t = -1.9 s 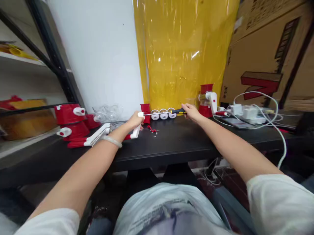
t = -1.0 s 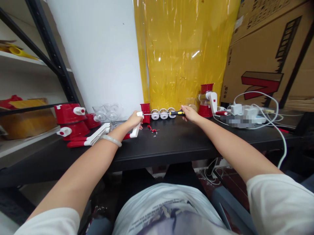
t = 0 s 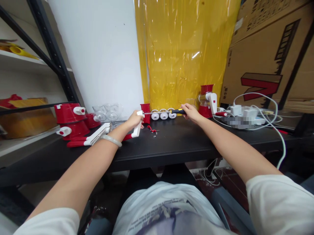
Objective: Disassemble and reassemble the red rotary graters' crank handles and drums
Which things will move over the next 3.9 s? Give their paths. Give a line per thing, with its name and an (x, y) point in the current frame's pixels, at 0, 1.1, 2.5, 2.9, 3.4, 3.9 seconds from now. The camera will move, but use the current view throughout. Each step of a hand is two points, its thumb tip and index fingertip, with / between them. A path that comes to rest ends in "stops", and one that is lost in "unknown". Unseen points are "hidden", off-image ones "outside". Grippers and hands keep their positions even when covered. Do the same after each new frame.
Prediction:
right hand: (179, 104)/(182, 109) (176, 110)/(180, 108) (178, 104)/(181, 108) (179, 109)/(183, 102) (177, 105)/(180, 108) (178, 105)/(180, 107)

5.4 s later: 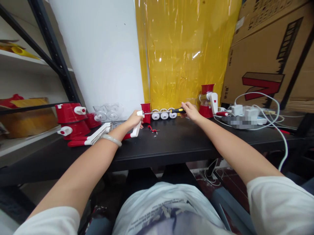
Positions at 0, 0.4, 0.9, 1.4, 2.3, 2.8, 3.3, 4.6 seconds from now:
right hand: (179, 103)/(182, 107) (179, 104)/(183, 106) (181, 103)/(185, 103) (182, 105)/(184, 104) (183, 101)/(185, 104) (183, 104)/(184, 104) (182, 104)/(185, 105) (183, 104)/(187, 102)

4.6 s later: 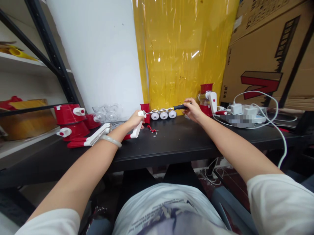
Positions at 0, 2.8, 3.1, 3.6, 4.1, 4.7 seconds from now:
black and yellow screwdriver: (173, 108) (170, 113) (170, 114) (171, 111) (171, 114) (171, 115)
right hand: (182, 104)/(187, 101) (179, 105)/(180, 111) stops

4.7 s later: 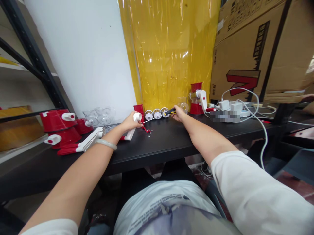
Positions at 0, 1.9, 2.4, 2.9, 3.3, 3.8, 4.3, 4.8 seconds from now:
black and yellow screwdriver: (164, 115) (164, 117) (164, 119) (167, 119) (170, 119) stops
white crank handle with red grip: (130, 133) (131, 134) (131, 134) (137, 130) (141, 127) (141, 126) (140, 123) (140, 123)
left hand: (144, 126)/(140, 115) (148, 129)/(146, 119) (150, 127)/(146, 118) (144, 110)/(145, 113) (146, 112)/(146, 109) (147, 112)/(145, 108) (145, 108)/(142, 104) (145, 106)/(143, 103)
right hand: (172, 107)/(174, 108) (171, 111)/(173, 111) (166, 119)/(168, 116) (153, 113)/(155, 115) (144, 114)/(149, 118) (145, 115)/(148, 116) (145, 110)/(148, 112) (145, 110)/(149, 111)

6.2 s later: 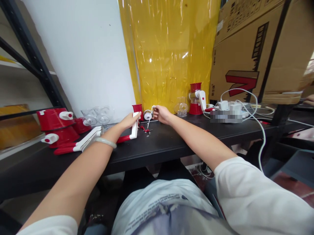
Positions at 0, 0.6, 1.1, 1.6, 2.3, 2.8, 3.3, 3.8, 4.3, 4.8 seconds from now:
white crank cover plate: (150, 117) (149, 118) (147, 120) (126, 121) (95, 141) (92, 142) (90, 138) stops
left hand: (143, 113)/(140, 119) (139, 125)/(139, 126) (143, 117)/(141, 118) (129, 119)/(127, 118) (97, 143)/(98, 137) (96, 143)/(92, 136) (109, 131)/(99, 126) (139, 134)/(136, 132) (138, 131)/(136, 133) (141, 130)/(140, 130)
right hand: (152, 108)/(156, 110) (152, 109)/(156, 111) (151, 110)/(153, 112) (151, 109)/(150, 113) (148, 112)/(149, 114) (148, 112)/(150, 114) (148, 113)/(149, 114) (147, 119)/(148, 121) (145, 126)/(143, 126) (145, 125)/(142, 124)

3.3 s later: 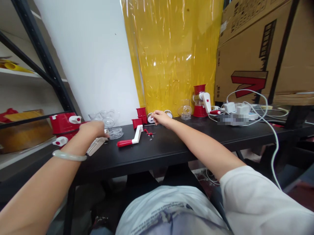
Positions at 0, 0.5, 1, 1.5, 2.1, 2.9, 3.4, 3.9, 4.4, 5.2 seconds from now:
white crank handle with red grip: (137, 136) (136, 137) (138, 134) (139, 132) (139, 133) (140, 133) (140, 134) (141, 132) stops
left hand: (114, 133)/(104, 129) (142, 137)/(139, 135) (142, 134)/(140, 135) (144, 133)/(143, 133) (146, 133)/(144, 132) (150, 132)/(147, 132) stops
right hand: (151, 116)/(152, 117) (150, 122)/(151, 124) (148, 129)/(146, 128) (148, 128)/(145, 127) (147, 127)/(147, 127) (149, 129)/(148, 128) (150, 129)/(148, 129) (152, 129)/(150, 128) (156, 132)/(155, 131) (154, 123)/(153, 119)

